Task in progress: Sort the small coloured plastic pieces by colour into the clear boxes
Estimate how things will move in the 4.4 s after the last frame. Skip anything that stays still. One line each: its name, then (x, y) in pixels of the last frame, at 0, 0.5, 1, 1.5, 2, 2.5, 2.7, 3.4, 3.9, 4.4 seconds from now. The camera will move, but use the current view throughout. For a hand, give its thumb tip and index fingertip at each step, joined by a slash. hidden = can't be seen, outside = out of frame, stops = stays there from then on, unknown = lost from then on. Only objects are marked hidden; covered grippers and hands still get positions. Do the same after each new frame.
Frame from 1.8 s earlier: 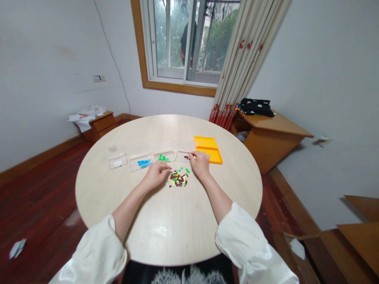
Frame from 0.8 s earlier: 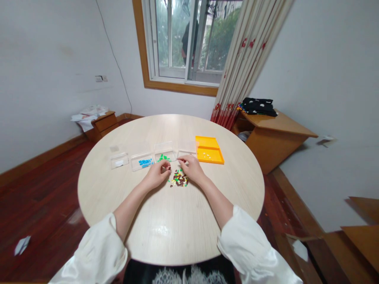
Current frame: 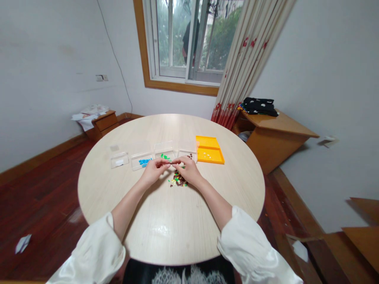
small brown plastic piece: (171, 163) (170, 163) (181, 156) (194, 150) (192, 156) hidden hidden hidden hidden hidden
small green plastic piece: hidden hidden hidden (169, 179) (169, 176) (161, 158) (159, 158) (163, 158) hidden hidden
small green plastic piece: hidden hidden hidden hidden hidden (182, 167) (182, 167) (182, 167) (172, 163) (170, 161)
left hand: (171, 165)/(170, 165) (170, 166)/(170, 167) (169, 164)/(166, 169) (167, 175)/(169, 174) (168, 177)/(169, 179) (160, 160)/(161, 160) (157, 159)/(161, 158) (160, 160)/(165, 158) (173, 164)/(174, 165) (169, 162)/(170, 160)
right hand: (173, 165)/(171, 164) (172, 166)/(169, 165) (184, 157)/(181, 155) (195, 151)/(194, 147) (193, 152)/(191, 148) (187, 157)/(183, 155) (183, 164)/(180, 165) (183, 166)/(180, 167) (172, 167)/(170, 167) (175, 165)/(174, 164)

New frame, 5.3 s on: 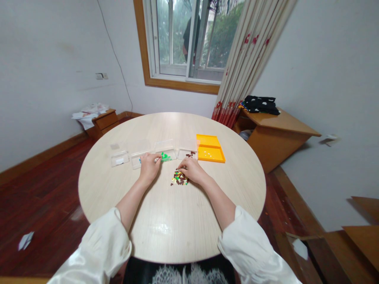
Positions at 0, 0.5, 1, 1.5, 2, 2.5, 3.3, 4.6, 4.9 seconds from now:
small green plastic piece: (178, 169) (176, 162) (173, 162) (162, 156) (162, 156) hidden hidden hidden hidden
small green plastic piece: hidden hidden hidden hidden (182, 170) (175, 159) (168, 157) hidden hidden
left hand: (161, 158)/(163, 158) (174, 162)/(174, 162) (172, 163)/(173, 163) (161, 157)/(163, 156) (161, 158)/(163, 155) (175, 161)/(175, 158) (168, 158)/(168, 158) (175, 162)/(174, 166) (177, 164)/(176, 167)
right hand: (180, 170)/(177, 171) (178, 162)/(176, 163) (181, 162)/(177, 162) (184, 170)/(182, 170) (184, 170)/(182, 172) (177, 163)/(176, 163) (187, 161)/(183, 161) (177, 162)/(176, 163) (175, 164)/(174, 165)

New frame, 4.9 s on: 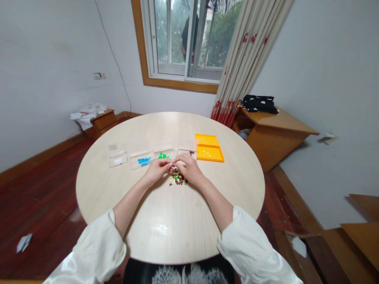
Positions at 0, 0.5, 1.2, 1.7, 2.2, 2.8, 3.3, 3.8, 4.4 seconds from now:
small green plastic piece: (172, 163) (161, 156) hidden hidden hidden hidden hidden hidden hidden
small green plastic piece: hidden (187, 168) (184, 163) (174, 163) (174, 163) (161, 155) hidden hidden hidden
left hand: (176, 165)/(175, 167) (160, 157)/(161, 157) (161, 156)/(163, 156) (175, 164)/(174, 164) (174, 166)/(175, 164) (159, 158)/(161, 156) (161, 159)/(163, 155) (160, 158)/(163, 157) (164, 158)/(165, 159)
right hand: (174, 164)/(173, 165) (190, 167)/(189, 169) (186, 163)/(184, 164) (177, 165)/(173, 165) (178, 164)/(174, 163) (180, 172)/(175, 174) (179, 172)/(175, 175) (180, 171)/(177, 172) (181, 169)/(178, 171)

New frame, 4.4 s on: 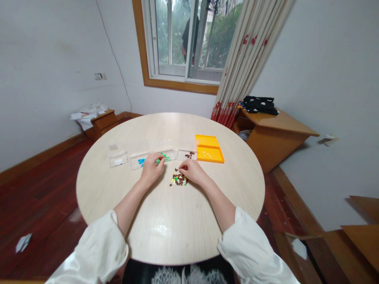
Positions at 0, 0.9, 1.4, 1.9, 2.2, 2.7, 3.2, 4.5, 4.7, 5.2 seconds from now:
small green plastic piece: (179, 169) (180, 164) (178, 162) (175, 163) (165, 152) (162, 154) hidden hidden hidden hidden
small brown plastic piece: hidden hidden hidden hidden (176, 169) (175, 169) (175, 169) (176, 160) stops
left hand: (164, 159)/(165, 160) (163, 164)/(165, 163) (168, 163)/(169, 161) (172, 166)/(174, 166) (165, 153)/(166, 153) (161, 155)/(162, 155) (159, 156)/(161, 157) (174, 163)/(174, 162) stops
right hand: (181, 170)/(178, 172) (181, 164)/(180, 166) (179, 163)/(177, 164) (175, 165)/(176, 163) (181, 161)/(178, 160) (177, 171)/(175, 172) (178, 171)/(174, 172) (176, 159)/(177, 158) (176, 160)/(177, 160) (174, 162)/(173, 161)

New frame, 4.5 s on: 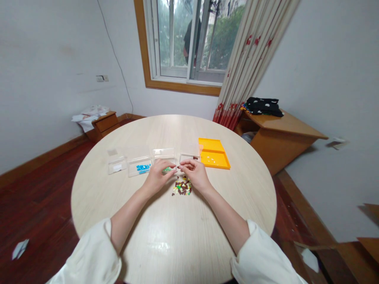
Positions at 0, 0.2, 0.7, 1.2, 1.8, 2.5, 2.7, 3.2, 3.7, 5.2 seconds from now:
small brown plastic piece: (179, 167) (178, 168) (177, 167) (194, 158) (196, 158) hidden hidden hidden hidden hidden
small green plastic piece: hidden hidden hidden hidden (179, 177) (175, 168) (174, 168) (161, 159) (160, 161) hidden
small brown plastic piece: hidden hidden hidden hidden hidden hidden hidden (185, 177) (185, 175) (187, 164)
left hand: (176, 171)/(176, 169) (175, 170)/(177, 171) (175, 169)/(176, 171) (175, 171)/(176, 173) (176, 177)/(181, 179) (174, 168)/(173, 170) (174, 168)/(173, 169) (159, 160)/(161, 160) stops
right hand: (179, 167)/(180, 165) (178, 167)/(179, 167) (176, 169)/(175, 168) (195, 158)/(192, 157) (198, 158)/(193, 152) (183, 169)/(177, 167) (183, 168)/(178, 168) (189, 170)/(184, 170) (188, 176)/(185, 177) (187, 166)/(185, 166)

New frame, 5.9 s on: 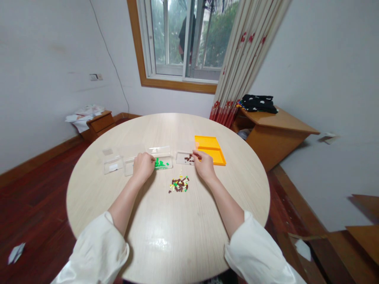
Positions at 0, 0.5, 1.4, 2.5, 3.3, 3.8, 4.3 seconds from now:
small yellow plastic piece: hidden hidden hidden hidden (178, 171) (182, 160) (208, 151)
left hand: (152, 160)/(155, 162) (154, 160)/(153, 161) (158, 156)/(158, 157) (173, 171)/(175, 174) (172, 172)/(169, 178) (177, 173)/(181, 174) (176, 175)/(178, 178)
right hand: (194, 156)/(191, 152) (192, 156)/(187, 152) (184, 160)/(178, 158) (193, 153)/(190, 149) (181, 172)/(176, 174) (185, 163)/(180, 161) (209, 153)/(206, 151)

